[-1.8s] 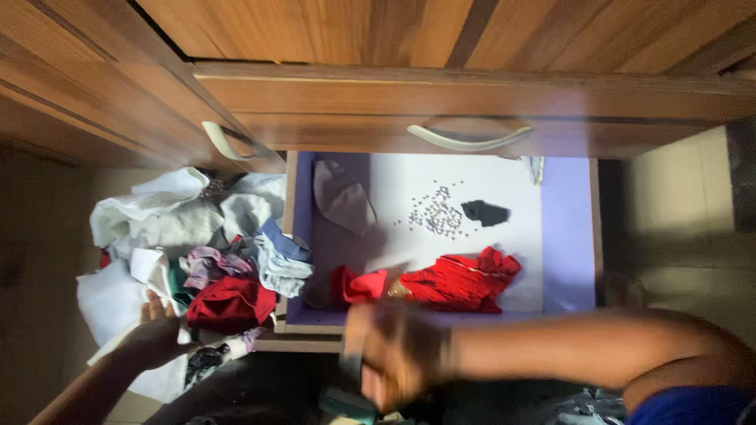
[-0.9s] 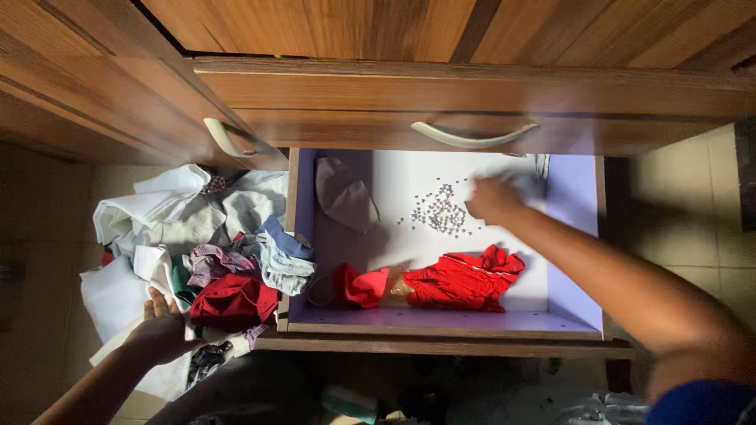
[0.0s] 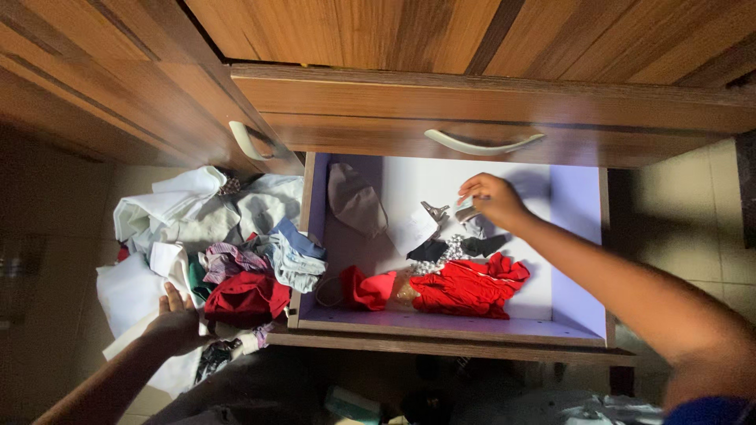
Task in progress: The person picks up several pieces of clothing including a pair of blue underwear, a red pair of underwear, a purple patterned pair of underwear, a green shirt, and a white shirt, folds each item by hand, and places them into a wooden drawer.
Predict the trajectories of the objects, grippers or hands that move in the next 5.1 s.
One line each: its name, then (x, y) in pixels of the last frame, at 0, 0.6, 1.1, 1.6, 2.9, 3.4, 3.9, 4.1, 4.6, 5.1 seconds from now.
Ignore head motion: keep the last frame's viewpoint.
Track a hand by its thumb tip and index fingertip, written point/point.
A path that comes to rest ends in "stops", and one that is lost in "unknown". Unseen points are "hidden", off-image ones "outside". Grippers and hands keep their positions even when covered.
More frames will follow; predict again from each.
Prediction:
bright red garment: (470, 287) (470, 287) (470, 287) (470, 287) (465, 291) (317, 242) (148, 334) (221, 355) stops
red face mask: (367, 288) (367, 288) (367, 288) (367, 288) (367, 288) (367, 288) (386, 285) (421, 273) (500, 221) (454, 223)
white face mask: (356, 199) (356, 199) (356, 199) (356, 199) (356, 199) (356, 199) (356, 199) (356, 199) (376, 201) (509, 193)
small clear plastic case: (468, 213) (535, 176) stops
small clear plastic bag: (472, 224) (468, 197) (465, 189) hidden hidden hidden hidden hidden hidden hidden
left hand: (217, 343)/(207, 308) (215, 338)/(206, 296) (214, 338)/(207, 302) (213, 340)/(206, 304) (202, 310)/(192, 287) (290, 233)/(283, 183) (188, 302)/(167, 278) (296, 264)/(294, 241) (357, 215)/(355, 201) (436, 233)/(438, 192)
right hand: (475, 203)/(463, 192) (519, 202)/(516, 184) (483, 210)/(489, 189) (451, 214)/(458, 184) (479, 287)/(484, 280) (373, 231)/(361, 216) (410, 292)/(401, 289) (439, 267)/(437, 263) (507, 203)/(494, 196) (459, 223)/(444, 214)

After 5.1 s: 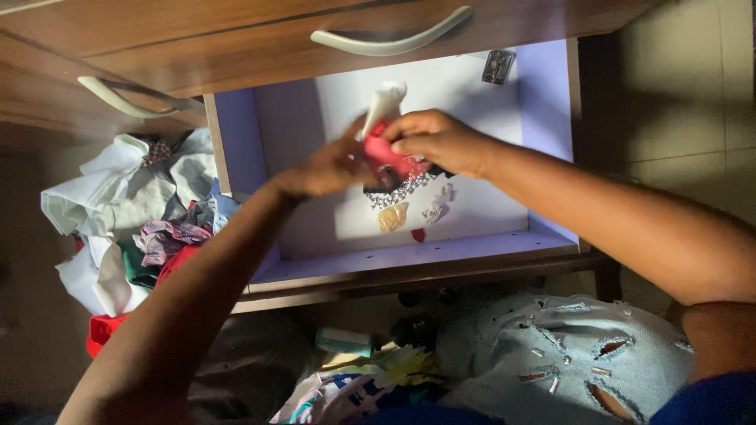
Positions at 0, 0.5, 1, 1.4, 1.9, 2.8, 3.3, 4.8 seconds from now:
red face mask: (387, 151) (124, 193) (82, 293) stops
white face mask: (384, 104) (130, 151) hidden hidden hidden hidden hidden hidden
black fabric scrap: (427, 173) (435, 173) (386, 151) (336, 260) (339, 231) (267, 158) (203, 173) (50, 265)
black fabric scrap: (380, 185) (380, 185) (380, 185) (371, 179) (357, 171) (326, 144) (219, 174) hidden
bunch of small silver beads: (399, 192) (399, 192) (399, 192) (399, 192) (399, 192) (399, 192) (362, 200) hidden
left hand: (377, 167)/(374, 118) (135, 180)/(165, 168) (170, 198)/(168, 173) (237, 196)/(245, 194) (280, 222)/(277, 195) (280, 167)/(273, 134) (201, 190)/(198, 178) (137, 231)/(132, 213)
right hand: (401, 150)/(386, 142) (450, 178)/(442, 158) (390, 165)/(392, 160) (353, 190)/(349, 185) (377, 189)/(370, 189) (341, 151)/(339, 159) (378, 205)/(368, 196) (457, 168)/(458, 137)

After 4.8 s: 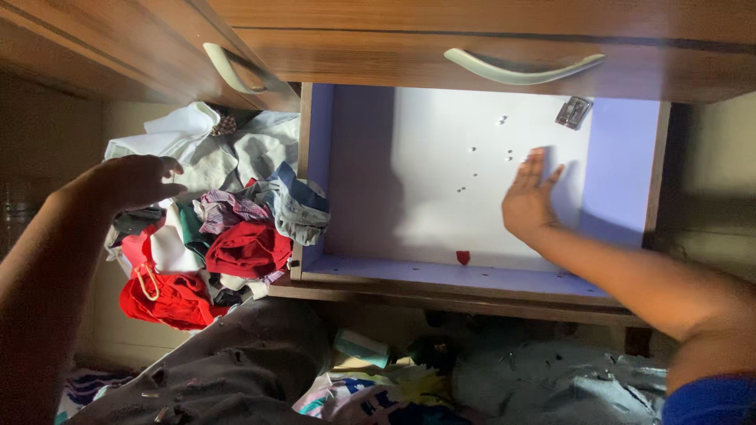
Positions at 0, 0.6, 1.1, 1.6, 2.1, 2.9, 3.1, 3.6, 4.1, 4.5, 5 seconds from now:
light blue underwear with dark blue waistband: (298, 205) (298, 205) (298, 205) (298, 205) (263, 223) (556, 245) (648, 330) (502, 323) (533, 176) (528, 209) (560, 186)
bunch of small silver beads: hidden (538, 196) (543, 196) (546, 190) (571, 223) outside stops
left hand: (181, 193)/(177, 174) (186, 192)/(183, 173) (186, 192)/(179, 173) (250, 215)/(263, 164) (258, 222)/(258, 192) (402, 213)/(375, 211) (445, 256)/(419, 288) (357, 295)/(342, 236) (316, 185)/(320, 157) (306, 184)/(297, 160) (289, 146)/(278, 144)
right hand: (512, 195)/(520, 166) (452, 150)/(464, 117) (478, 148)/(488, 115) (481, 175)/(496, 137) (444, 201)/(456, 171) outside outside outside (748, 155)/(751, 138) outside outside

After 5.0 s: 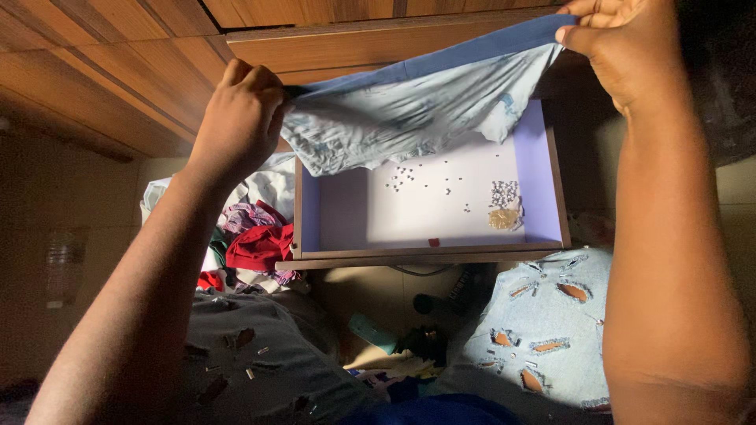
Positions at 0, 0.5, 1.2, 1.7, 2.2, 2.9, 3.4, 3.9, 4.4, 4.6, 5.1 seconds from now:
light blue underwear with dark blue waistband: (413, 104) (412, 103) (425, 100) (387, 131) (396, 122) (416, 97) (388, 115) (409, 147) (395, 96) (395, 92) (369, 120)
left hand: (288, 104)/(283, 104) (274, 90)/(263, 82) (264, 71)/(268, 71) (379, 77)/(381, 70) (387, 74)/(385, 53) (343, 65)/(346, 71) (394, 74)/(388, 57) (392, 90)/(380, 49) (410, 154)/(401, 123) (365, 119)/(380, 111) (352, 114)/(363, 85)
right hand: (559, 32)/outside (572, 22)/outside (574, 23)/(581, 6) (400, 84)/(398, 63) (438, 84)/(410, 47) (466, 79)/(445, 56) (409, 72)/(412, 39) (411, 110)/(417, 84) (413, 70)/(401, 71) (434, 59)/(422, 61) (403, 128)/(402, 83)

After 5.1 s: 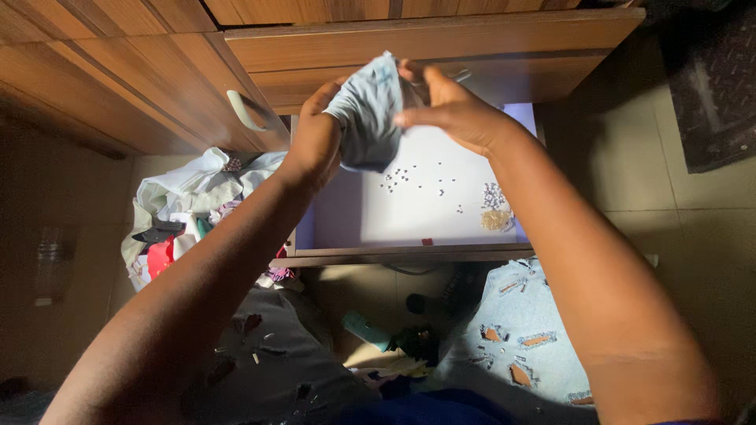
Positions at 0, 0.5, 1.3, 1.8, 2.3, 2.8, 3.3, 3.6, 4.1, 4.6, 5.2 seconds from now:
light blue underwear with dark blue waistband: (369, 113) (379, 154) (332, 128) (338, 139) stops
dark red underwear: (287, 244) (287, 244) (287, 244) (226, 192) hidden (394, 160) (397, 164) (330, 129) (375, 54) (401, 83) (416, 89)
left hand: (352, 109)/(363, 79) (307, 153)/(310, 145) (277, 184)/(277, 186) (277, 241)/(271, 240) (266, 162)/(266, 161) (326, 85)/(340, 86) (380, 103)/(390, 100) (283, 38)/(299, 31) (219, 23)/(230, 13) (225, 19)/(238, 20) (237, 38)/(233, 41)
right hand: (403, 123)/(402, 79) (397, 149)/(394, 149) (346, 145)/(354, 119) (352, 169)/(352, 145) (390, 181)/(387, 154) (425, 125)/(424, 112) (413, 109)/(406, 84) (434, 144)/(433, 119) (532, 20)/(536, 8) outside (556, 12)/outside

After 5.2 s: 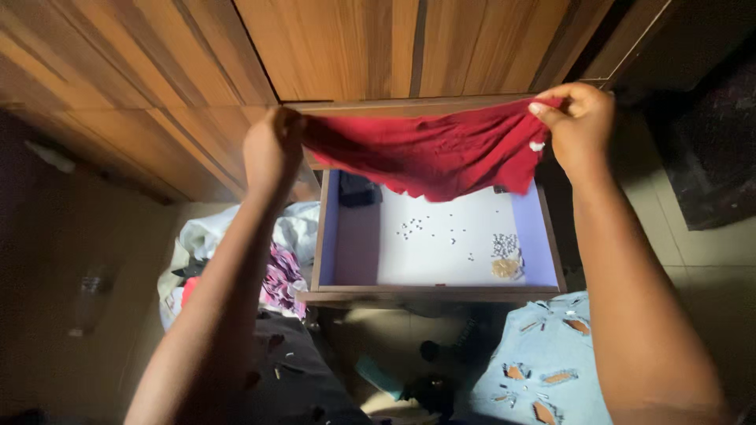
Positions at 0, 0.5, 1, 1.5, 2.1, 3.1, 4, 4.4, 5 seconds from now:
dark red underwear: (428, 151) (441, 191) (411, 201) (412, 195) (436, 204) (403, 183) (389, 177) (407, 188) (410, 170)
left hand: (296, 110)/(291, 111) (375, 142)/(380, 131) (411, 152)/(408, 146) (412, 152)/(411, 152) (364, 238)/(359, 230) (400, 154)/(398, 154) (377, 135)/(378, 129) (352, 165)/(348, 167) (416, 164)/(411, 145)
right hand: (532, 102)/(540, 91) (459, 137)/(458, 125) (440, 164)/(445, 149) (428, 160)/(432, 143) (504, 125)/(506, 120) (418, 154)/(421, 149) (427, 167)/(432, 138) (441, 183)/(434, 169) (433, 148)/(435, 130)

